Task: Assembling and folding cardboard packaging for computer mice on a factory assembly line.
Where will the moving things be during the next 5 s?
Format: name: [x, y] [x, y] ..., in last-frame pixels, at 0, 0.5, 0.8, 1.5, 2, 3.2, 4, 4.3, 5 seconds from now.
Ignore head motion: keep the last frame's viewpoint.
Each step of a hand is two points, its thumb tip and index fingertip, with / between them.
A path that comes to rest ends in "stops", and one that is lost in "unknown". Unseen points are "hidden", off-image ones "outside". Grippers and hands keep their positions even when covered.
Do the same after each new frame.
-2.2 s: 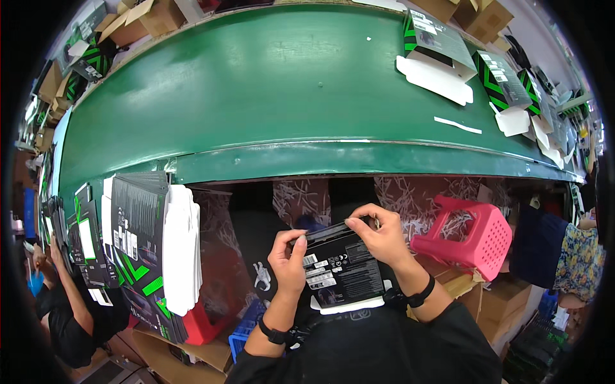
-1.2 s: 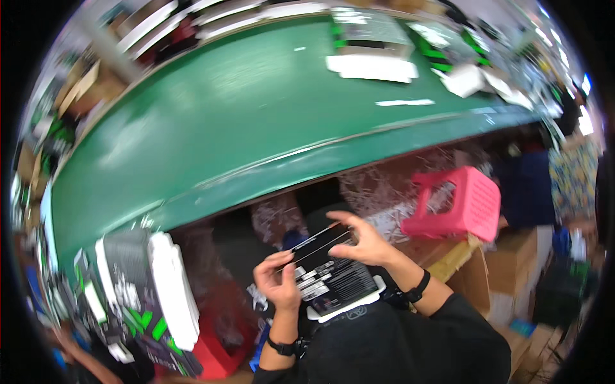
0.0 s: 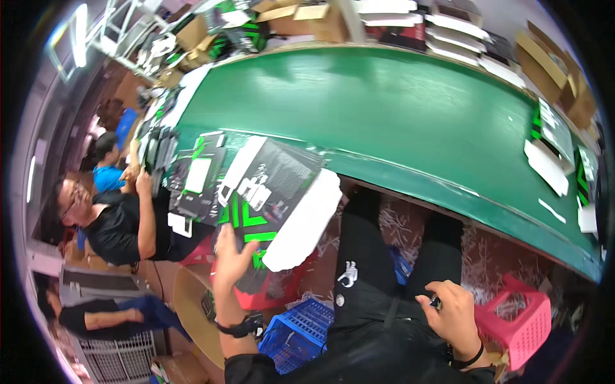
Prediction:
black and green mouse box: [274, 204] [274, 200] [267, 201] [418, 292] [428, 298] [407, 234] [413, 235] [423, 242] [410, 228]
small dark hand tool: [435, 302] [414, 292] [420, 284] hidden hidden hidden [509, 219] hidden hidden
left hand: [254, 245]/[226, 224] [246, 213]/[221, 205] [229, 202]/[204, 198] [419, 283]/[413, 271] [438, 292]/[449, 281] [389, 218]/[399, 222] [435, 267]/[427, 267] [426, 262]/[420, 262] [434, 257]/[427, 257]
right hand: [420, 299]/[430, 291] [402, 290]/[410, 283] [408, 287]/[423, 281] [449, 284]/[461, 282] [459, 277]/[468, 274] [505, 253]/[511, 252] [501, 201]/[509, 205] [482, 210]/[498, 213] [516, 213]/[518, 217]

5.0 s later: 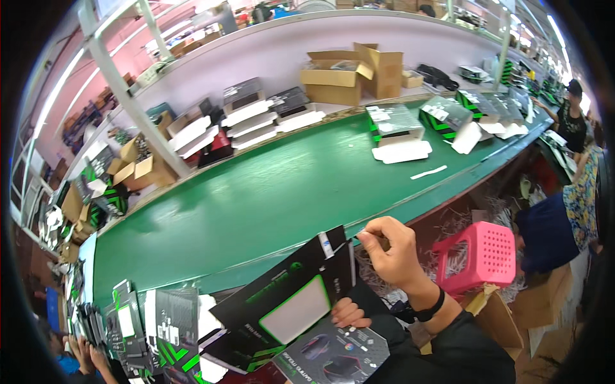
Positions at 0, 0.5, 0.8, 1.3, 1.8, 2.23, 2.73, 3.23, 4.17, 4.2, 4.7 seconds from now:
black and green mouse box: [293, 307] [293, 294] [295, 283] [273, 303] [268, 314] [273, 309] [279, 284] [283, 280] [281, 303] stops
left hand: [336, 309]/[330, 314] [320, 309]/[314, 313] [346, 287]/[339, 290] [320, 298]/[314, 307] [321, 309]/[314, 318] [322, 310]/[316, 317] [356, 289]/[349, 294] [321, 299]/[315, 304] [331, 309]/[325, 316] stops
right hand: [361, 233]/[368, 232] [316, 252]/[332, 244] [327, 273]/[345, 263] [419, 265]/[414, 256] [343, 264]/[345, 262] [332, 256]/[333, 254] [327, 254]/[333, 254] [323, 257]/[328, 255] [338, 254]/[340, 254] [339, 254]/[340, 254] [333, 259]/[337, 258]

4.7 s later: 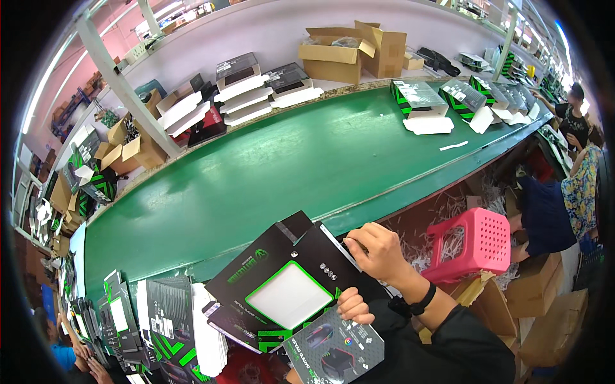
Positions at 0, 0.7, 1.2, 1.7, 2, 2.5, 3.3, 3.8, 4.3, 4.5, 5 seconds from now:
black and green mouse box: [288, 293] [297, 278] [356, 276] [352, 274] [352, 266] [349, 279] [345, 281] [350, 272] [349, 290] [346, 289] [341, 297]
left hand: [345, 298]/[335, 305] [373, 280]/[367, 284] [299, 270]/[310, 273] [328, 283]/[322, 266] [350, 310]/[317, 282] [318, 315]/[316, 300] [311, 315]/[311, 299] [330, 298]/[293, 269] [305, 286]/[305, 285] [315, 286]/[310, 279] [320, 291]/[320, 284]
right hand: [348, 240]/[352, 239] [336, 262]/[351, 253] [401, 258]/[400, 251] [350, 293]/[359, 270] [347, 290]/[370, 278] [360, 259]/[374, 235] [358, 282]/[370, 252] [368, 276]/[370, 241] [349, 278]/[348, 269] [361, 273]/[367, 243] [364, 269]/[360, 267]

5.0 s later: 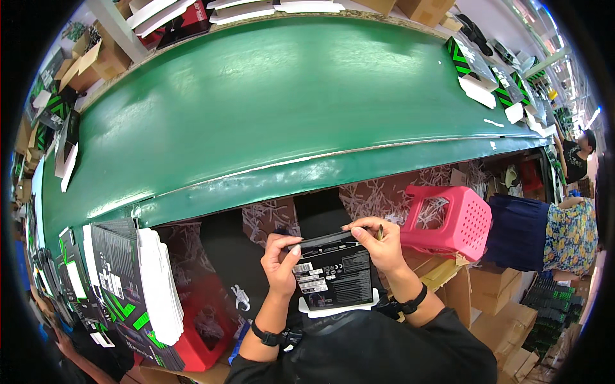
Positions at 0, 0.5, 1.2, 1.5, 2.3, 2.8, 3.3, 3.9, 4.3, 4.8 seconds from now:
black and green mouse box: [333, 274] [337, 274] [332, 279] [331, 272] [407, 80] stops
black and green mouse box: [127, 285] [127, 285] [127, 285] [127, 285] [127, 285] [127, 285] [133, 282] [110, 292] [284, 279] [316, 293]
small dark hand tool: [381, 231] [382, 235] hidden hidden [428, 121] [366, 142] [352, 152] [346, 182] hidden hidden
left hand: [297, 249]/[298, 239] [301, 253]/[305, 247] [301, 253]/[301, 254] [299, 246]/[297, 249] [197, 322]/[183, 317] [124, 315]/[97, 313] [130, 298]/[118, 304] [120, 308]/[99, 313] [276, 273]/[265, 265] [321, 281]/[326, 273]
right hand: [353, 230]/[349, 226] [364, 230]/[353, 229] [348, 243]/[342, 242] [340, 244]/[337, 239] [413, 116]/[430, 95] [361, 140]/[370, 116] [343, 155]/[349, 144] [347, 180]/[356, 166] [337, 279]/[344, 273] [336, 269]/[346, 264]

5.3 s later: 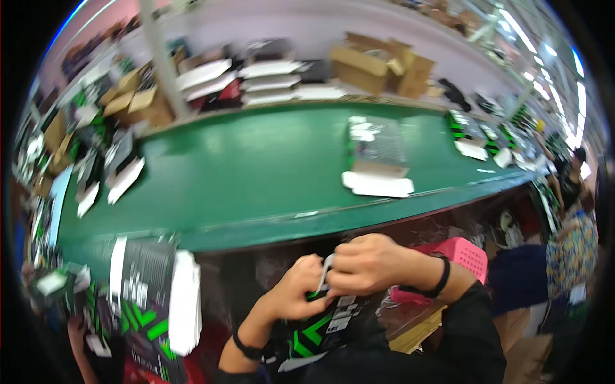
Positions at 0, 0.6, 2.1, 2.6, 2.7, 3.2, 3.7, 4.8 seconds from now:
black and green mouse box: [322, 322] [232, 209] [275, 252] [244, 295] [252, 301] [247, 305] [245, 305] [324, 300]
small dark hand tool: hidden hidden hidden [356, 261] [357, 257] [369, 244] hidden hidden
left hand: [329, 299]/[331, 291] [323, 276]/[331, 269] [302, 289]/[298, 292] [277, 276]/[271, 279] [275, 280]/[269, 284] [276, 291]/[268, 297] [301, 302]/[292, 308] [267, 274]/[278, 285]
right hand: [335, 286]/[343, 276] [367, 261]/[371, 255] [296, 274]/[317, 262] [359, 267]/[358, 258] [360, 264]/[365, 253] [358, 249]/[370, 236] [321, 245]/[322, 239] [366, 278]/[369, 276]

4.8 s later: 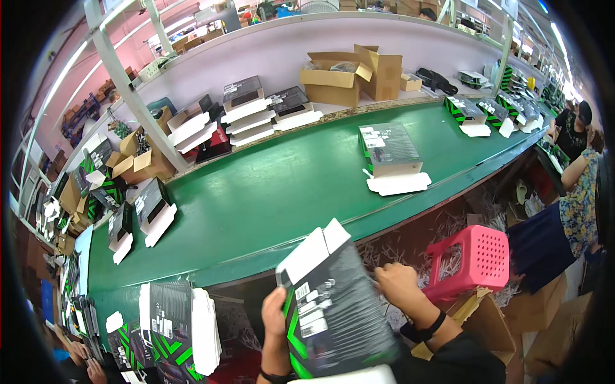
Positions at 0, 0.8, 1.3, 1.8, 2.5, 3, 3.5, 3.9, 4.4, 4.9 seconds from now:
black and green mouse box: [334, 309] [308, 301] [307, 279] [304, 298] [318, 298] [317, 307] [323, 313] [324, 320] stops
small dark hand tool: hidden hidden hidden hidden hidden [337, 295] [326, 282] [328, 288] [337, 291] [337, 300]
left hand: [277, 291]/[289, 300] [284, 309]/[283, 304] [316, 344]/[297, 316] [291, 329]/[285, 324] [286, 322]/[284, 315] [287, 318]/[283, 309] [280, 302]/[280, 300] [288, 311]/[290, 305] [289, 311]/[291, 307] [289, 312]/[292, 312]
right hand: [376, 281]/[378, 279] [318, 321]/[324, 296] [281, 334]/[298, 325] [325, 305]/[324, 297] [323, 294]/[331, 280] [322, 305]/[320, 291] [311, 287]/[312, 282] [316, 291]/[316, 289] [322, 288]/[317, 290] [320, 303]/[319, 301]

